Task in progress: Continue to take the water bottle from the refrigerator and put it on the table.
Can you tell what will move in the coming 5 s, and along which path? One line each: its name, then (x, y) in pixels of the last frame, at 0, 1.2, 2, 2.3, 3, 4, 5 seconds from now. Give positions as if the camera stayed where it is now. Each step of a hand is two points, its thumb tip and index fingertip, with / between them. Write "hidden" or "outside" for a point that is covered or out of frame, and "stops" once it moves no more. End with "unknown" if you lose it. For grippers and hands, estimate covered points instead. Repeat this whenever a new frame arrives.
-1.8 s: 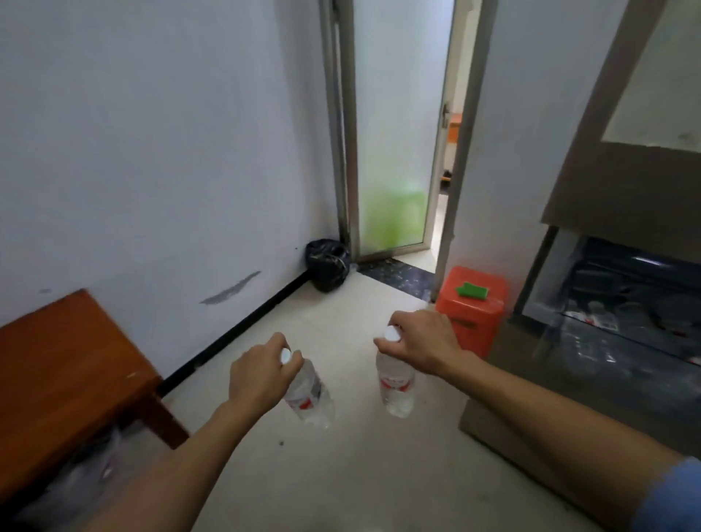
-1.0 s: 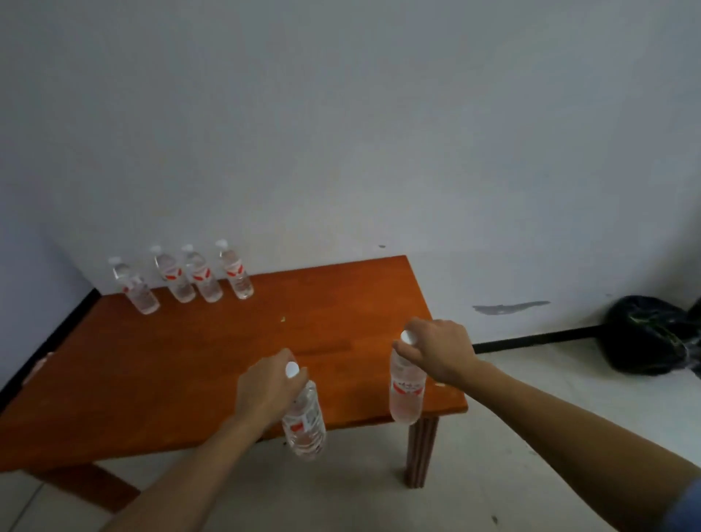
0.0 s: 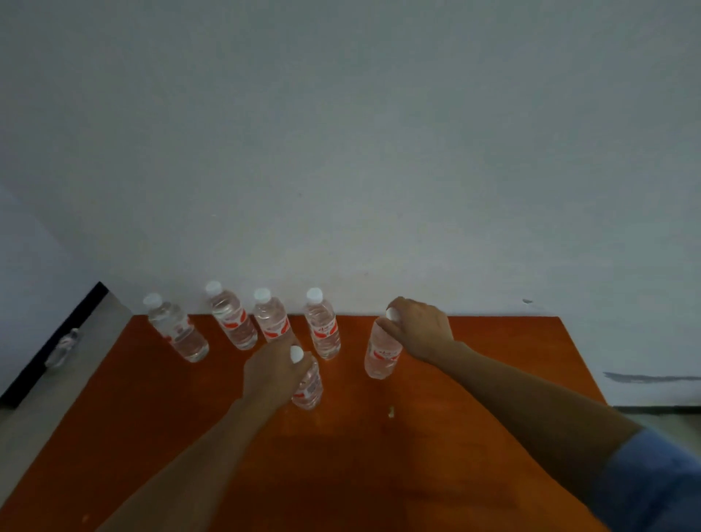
clear water bottle with red label: (306, 381) (294, 361) stops
clear water bottle with red label: (383, 348) (365, 322) stops
left hand: (311, 350)/(302, 344) (561, 481)/(543, 466) unknown
right hand: (377, 315)/(391, 306) outside unknown

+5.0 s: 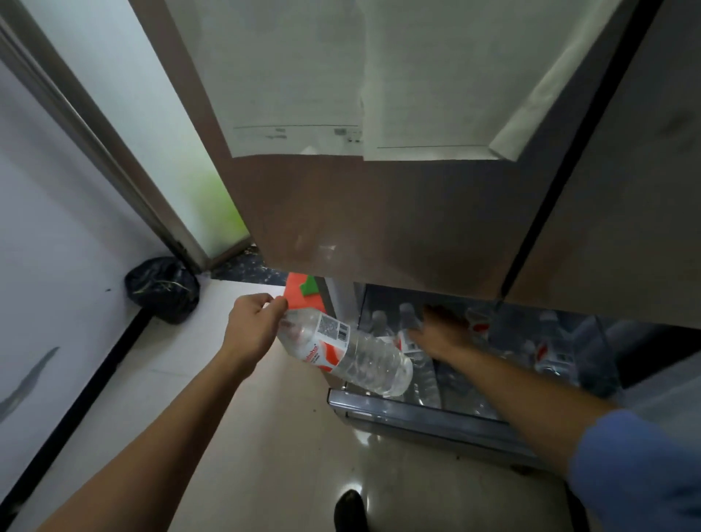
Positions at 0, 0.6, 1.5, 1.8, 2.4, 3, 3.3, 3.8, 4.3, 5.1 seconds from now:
clear water bottle with red label: (345, 351) (316, 334) (204, 481) outside hidden hidden hidden hidden hidden hidden
clear water bottle with red label: (417, 353) (405, 345) (373, 469) outside hidden hidden hidden hidden hidden hidden
left hand: (281, 301)/(282, 326) (281, 278)/(280, 299) (130, 409)/(129, 413) outside unknown
right hand: (406, 329)/(421, 318) (372, 308)/(397, 319) (365, 387)/(396, 387) outside unknown

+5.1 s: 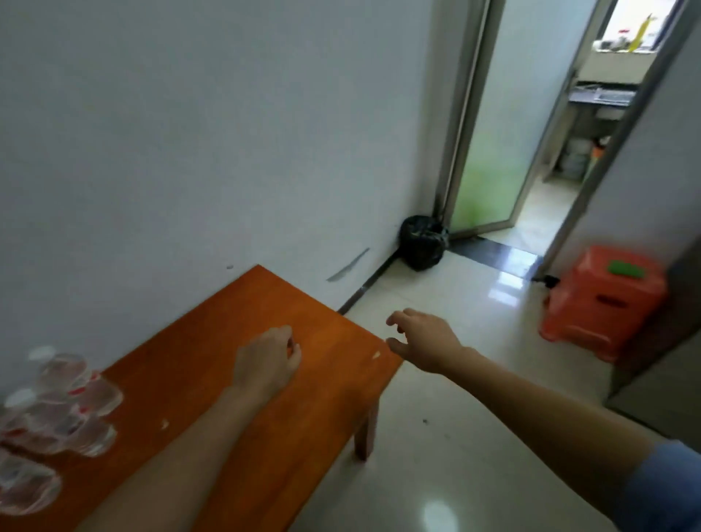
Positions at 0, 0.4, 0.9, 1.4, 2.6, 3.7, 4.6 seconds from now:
left hand: (301, 340)/(293, 347) (532, 323)/(520, 323) outside outside outside outside outside
right hand: (383, 338)/(385, 320) (636, 352)/(638, 337) outside outside outside outside outside

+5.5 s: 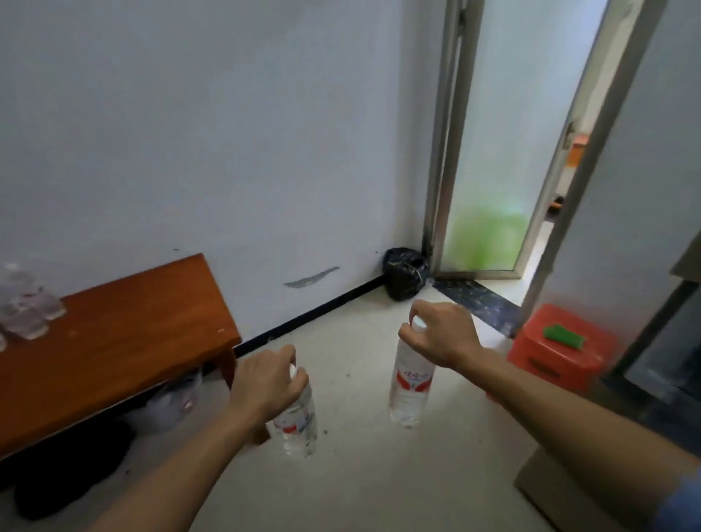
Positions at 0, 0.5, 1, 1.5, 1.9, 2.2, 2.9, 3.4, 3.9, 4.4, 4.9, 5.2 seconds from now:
clear water bottle with red label: (295, 415) (26, 462) outside outside outside outside outside hidden hidden hidden hidden hidden
clear water bottle with red label: (412, 375) (184, 360) (2, 403) outside outside outside outside outside hidden hidden hidden hidden
left hand: (308, 362)/(295, 366) (36, 420)/(17, 439) outside outside outside outside outside outside (134, 389)/(139, 385) (350, 404)/(343, 398) (595, 423)/(579, 415) (682, 390)/(667, 386)
right hand: (400, 321)/(414, 321) (130, 326)/(150, 320) outside outside outside outside outside outside (148, 453)/(180, 439) outside outside outside

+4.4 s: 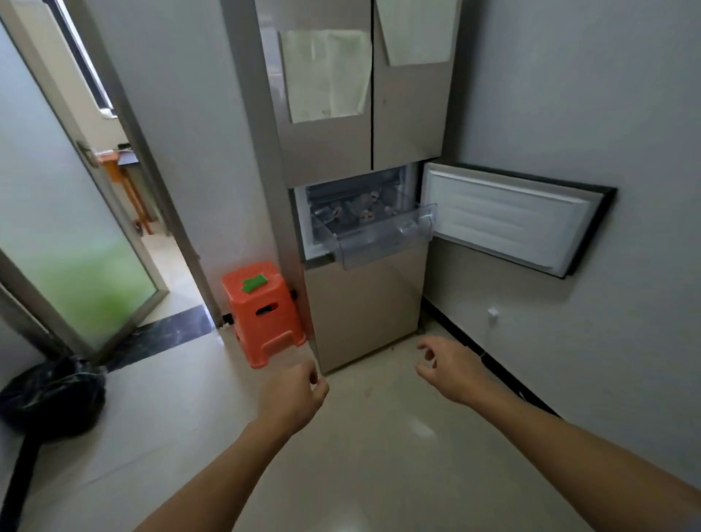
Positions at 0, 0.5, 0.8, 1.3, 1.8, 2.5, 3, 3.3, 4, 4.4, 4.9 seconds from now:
clear water bottle with red label: hidden (368, 216) (368, 216) (368, 216) (371, 224) (376, 210) (380, 229) (379, 228) (374, 229) (377, 232) (376, 248)
left hand: (326, 376)/(316, 383) (360, 254)/(354, 260) (348, 224)/(345, 228) (340, 221)/(336, 226) (337, 225)/(334, 230) (348, 198)/(348, 213) (349, 213)/(350, 221) (347, 215)/(349, 222) (347, 211)/(348, 220) (352, 208)/(351, 218) (344, 226)/(345, 239)
right hand: (416, 363)/(418, 346) (413, 245)/(416, 239) (388, 215)/(391, 210) (365, 212)/(371, 216) (360, 224)/(369, 232) (391, 201)/(382, 208) (394, 202)/(397, 202) (385, 223)/(401, 215) (389, 182)/(390, 187) (398, 191)/(400, 186) (381, 200)/(379, 192)

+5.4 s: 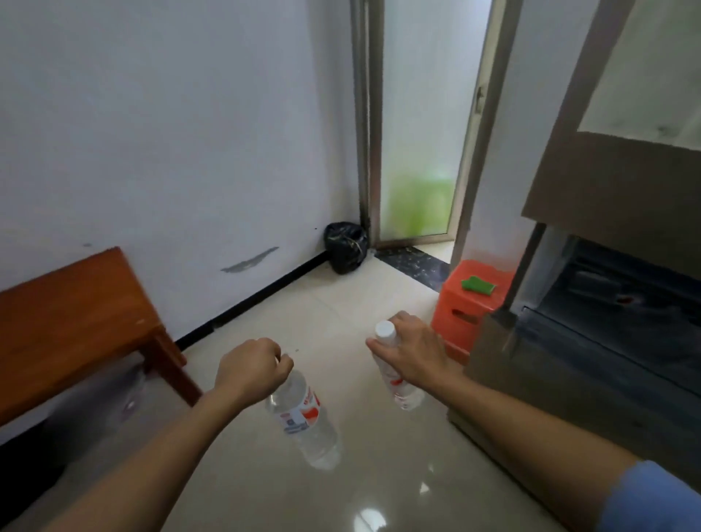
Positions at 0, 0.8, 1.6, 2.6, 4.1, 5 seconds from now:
clear water bottle with red label: (305, 419) outside outside outside hidden hidden
clear water bottle with red label: (398, 369) (8, 377) outside outside hidden hidden
left hand: (289, 353)/(277, 369) outside outside outside (370, 296)/(369, 294) (579, 357)/(593, 343)
right hand: (367, 339)/(385, 334) outside/(1, 339) outside outside (407, 360)/(430, 368) (678, 399)/outside

